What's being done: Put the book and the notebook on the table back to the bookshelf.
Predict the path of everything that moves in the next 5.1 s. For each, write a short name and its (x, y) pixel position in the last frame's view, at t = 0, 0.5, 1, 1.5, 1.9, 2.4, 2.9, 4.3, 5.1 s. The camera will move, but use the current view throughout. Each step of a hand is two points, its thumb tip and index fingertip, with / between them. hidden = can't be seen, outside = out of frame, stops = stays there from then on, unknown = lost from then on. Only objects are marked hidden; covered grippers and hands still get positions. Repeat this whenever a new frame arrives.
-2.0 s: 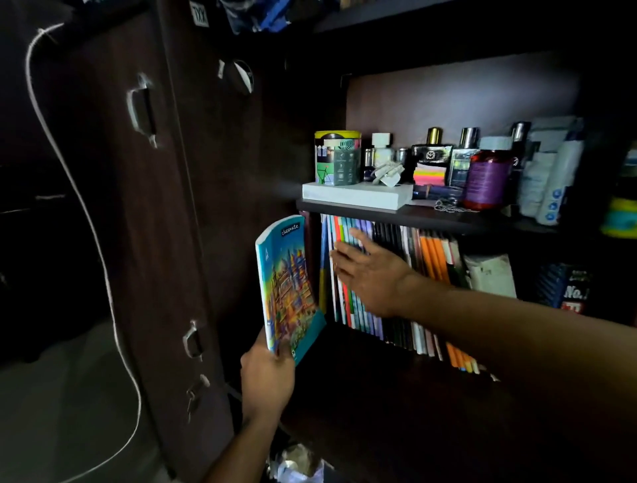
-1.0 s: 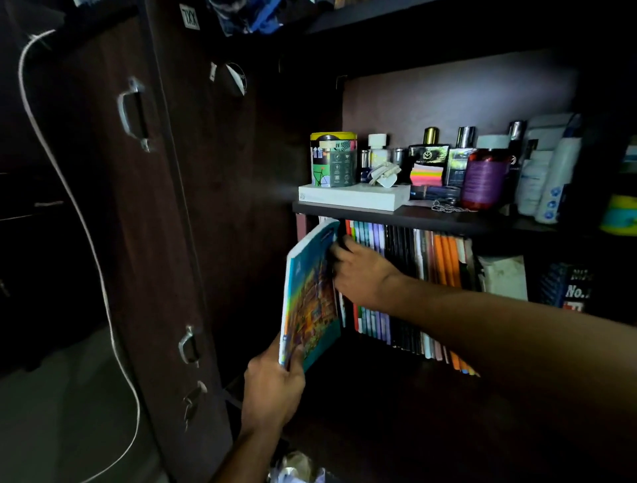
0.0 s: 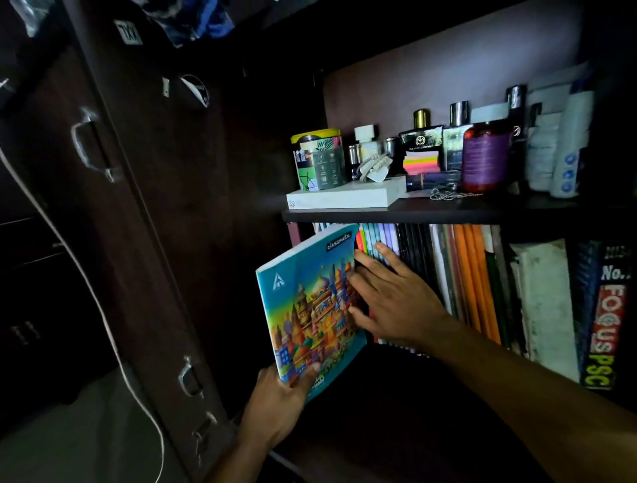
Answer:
teal notebook with colorful castle cover: (314, 307) (306, 308) (312, 297) (323, 290) (331, 272) (324, 263) (327, 259) (335, 276) (332, 274)
No.1 FOCUS PSC book: (605, 317) (605, 317) (605, 317) (605, 317) (605, 317) (605, 317) (605, 317) (605, 317) (568, 285)
thick worn cream book: (545, 307) (545, 307) (545, 307) (545, 307) (545, 307) (545, 307) (545, 307) (537, 306) (526, 305)
left hand: (317, 360)/(315, 352) (315, 351)/(311, 345) (328, 345)/(328, 342) (341, 345)/(340, 336) (350, 315)/(340, 309) (330, 304)/(322, 271) (342, 284)/(344, 269) (413, 345)/(351, 289) (407, 343)/(348, 287)
right hand: (348, 306)/(355, 271) (345, 310)/(353, 278) (327, 325)/(347, 292) (331, 317)/(348, 288) (331, 312)/(346, 287) (329, 294)/(337, 273) (329, 299)/(340, 272) (498, 384)/(528, 352) (509, 366)/(559, 304)

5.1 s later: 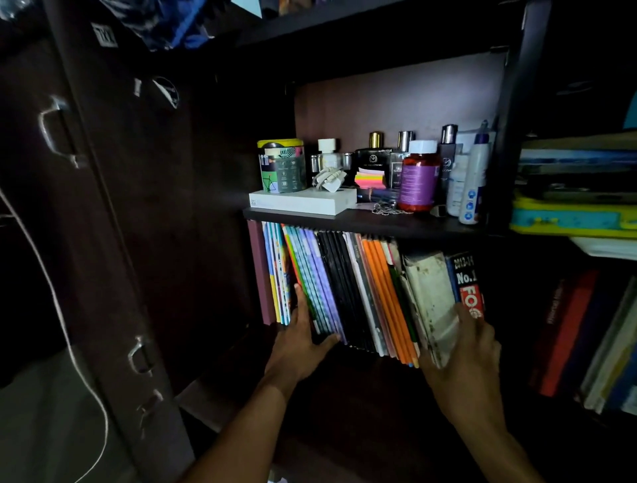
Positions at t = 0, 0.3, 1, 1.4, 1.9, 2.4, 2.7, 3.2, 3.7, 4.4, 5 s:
No.1 FOCUS PSC book: (470, 294) (471, 308) (459, 314) stops
thick worn cream book: (434, 307) (427, 308) (414, 302) (396, 305) (396, 301) (394, 295) (392, 297) (391, 297) (393, 299) (393, 291) (398, 293)
left hand: (343, 335)/(297, 283) (345, 338)/(298, 283) (345, 267)/(298, 247) (344, 267)/(305, 241) (357, 271)/(329, 245) (363, 272)/(350, 242) (358, 271)/(321, 245) (310, 265)/(296, 233) (362, 288)/(309, 257) (378, 293)/(355, 261) (376, 312)/(362, 264)
right hand: (420, 357)/(462, 308) (404, 363)/(452, 331) (376, 351)/(421, 306) (365, 355)/(409, 298) (383, 344)/(406, 299) (381, 342)/(412, 299) (378, 345)/(415, 302) (374, 345)/(415, 303) (367, 345)/(418, 299) (384, 337)/(414, 303) (385, 337)/(419, 305)

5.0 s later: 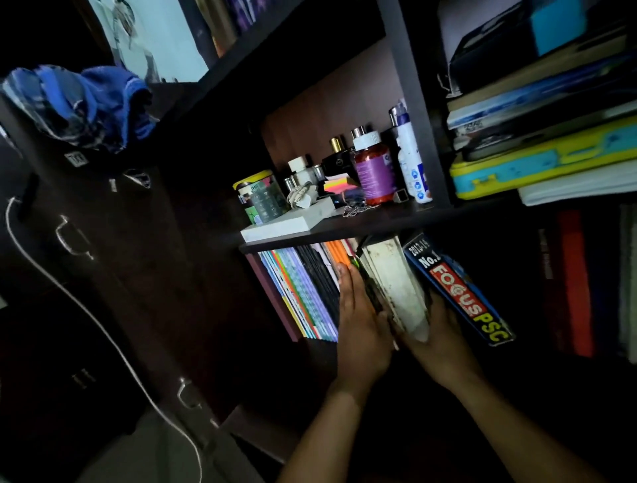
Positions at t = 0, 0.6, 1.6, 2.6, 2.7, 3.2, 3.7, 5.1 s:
thick white book with orange and purple scribbles: hidden hidden hidden hidden hidden hidden (351, 474) (438, 349)
white and red English grammar book: hidden hidden hidden hidden hidden hidden outside (356, 449)
thick worn cream book: (396, 286) (395, 265) stops
left hand: (379, 311)/(350, 268) outside unknown
right hand: (396, 332)/(428, 291) outside unknown

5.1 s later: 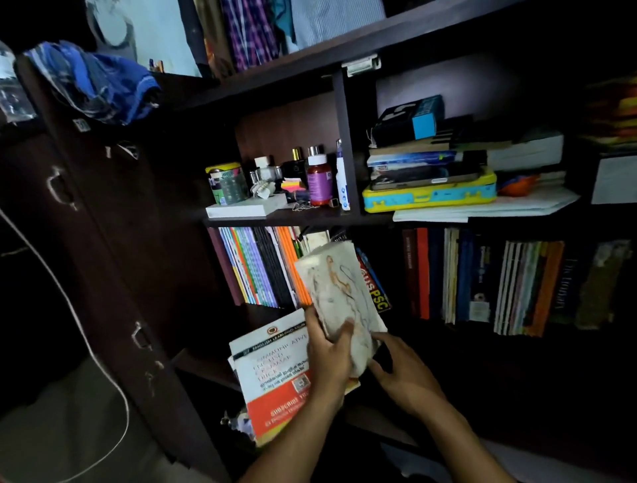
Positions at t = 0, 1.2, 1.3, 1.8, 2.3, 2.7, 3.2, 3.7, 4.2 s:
thick white book with orange and purple scribbles: (338, 301) (357, 302) (348, 302) (338, 299) (325, 301) (339, 285) (351, 269) (348, 256) (358, 249)
No.1 FOCUS PSC book: (372, 282) (372, 282) (372, 282) (365, 271) (371, 269) (380, 267) (381, 265) (380, 261) (379, 267)
left hand: (352, 317)/(323, 300) (374, 338)/(360, 323) (364, 333)/(352, 320) (352, 327)/(330, 301) (349, 323)/(313, 304) (357, 308)/(336, 293) (368, 292)/(348, 270) (376, 263)/(363, 262) (366, 250)/(356, 245)
right hand: (368, 360)/(368, 334) (383, 335)/(378, 336) (378, 337)/(374, 329) (365, 300)/(370, 304) (350, 311)/(363, 272) (356, 302)/(367, 268) (361, 297)/(365, 271) (374, 279)/(380, 302) (359, 303)/(359, 303)

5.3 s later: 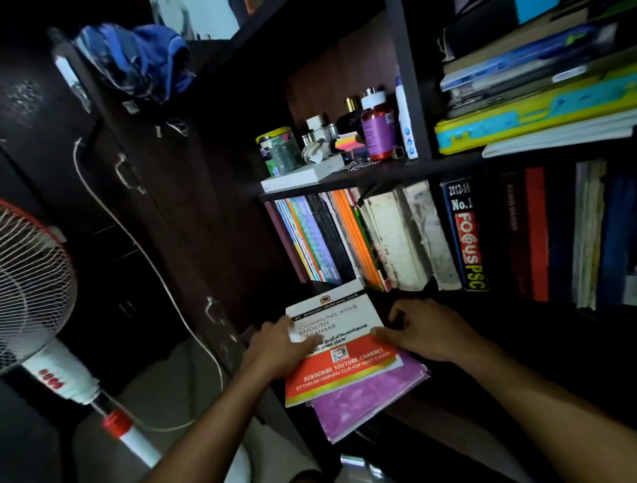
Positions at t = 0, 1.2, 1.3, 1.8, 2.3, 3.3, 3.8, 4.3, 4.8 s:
white and red English grammar book: (336, 342) (261, 279) (264, 273) (303, 271) (314, 261) (321, 262) (332, 262) (347, 264) (365, 233)
thick worn cream book: (398, 241) (398, 241) (398, 241) (398, 241) (398, 241) (397, 214) (404, 216) (406, 217) (408, 221)
left hand: (321, 336)/(295, 323) (275, 300)/(259, 288) (287, 298)/(281, 295) (318, 308)/(319, 310) (314, 301)/(315, 292) (321, 303)/(319, 299) (335, 306)/(341, 308) (353, 304)/(351, 310) (381, 269)/(367, 260)
right hand: (370, 331)/(397, 328) (336, 283)/(332, 266) (345, 280)/(335, 264) (370, 267)/(343, 241) (385, 273)/(356, 242) (396, 264)/(374, 240) (394, 272)/(388, 237) (393, 272)/(395, 237) (391, 277)/(398, 237)

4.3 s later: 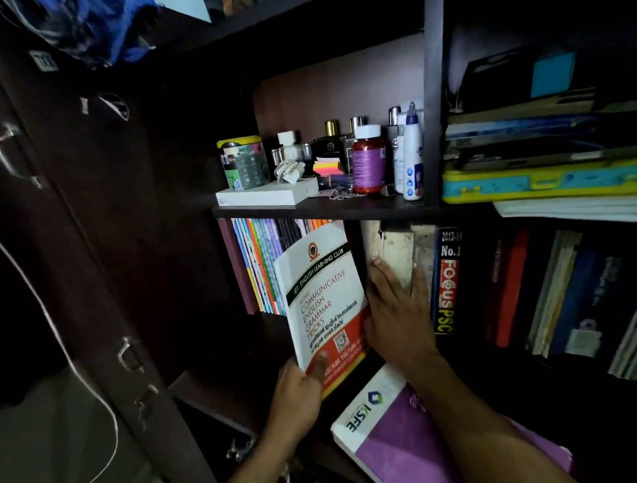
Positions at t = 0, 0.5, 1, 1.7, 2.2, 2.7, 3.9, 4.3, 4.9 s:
white and red English grammar book: (323, 304) (343, 268) (349, 262) (347, 276) stops
purple diary with white top band: (403, 436) (403, 436) (403, 436) (444, 452) (441, 437) (620, 396) (613, 308) (539, 282) (554, 303)
thick worn cream book: (396, 259) (398, 263) (398, 261) (412, 281) stops
left hand: (329, 350)/(319, 354) (358, 310)/(338, 297) (356, 283)/(341, 273) (393, 426)/(369, 391) (372, 377)/(360, 354) (474, 290)/(458, 243) (429, 322)/(470, 280) (514, 365)/(500, 305) (518, 356)/(494, 329)
right hand: (369, 313)/(370, 274) (364, 318)/(374, 275) (363, 317)/(366, 284) (368, 337)/(382, 342) (383, 351)/(378, 338) (570, 361)/(589, 331) (541, 353)/(577, 302) (496, 322)/(526, 272) (533, 374)/(523, 321)

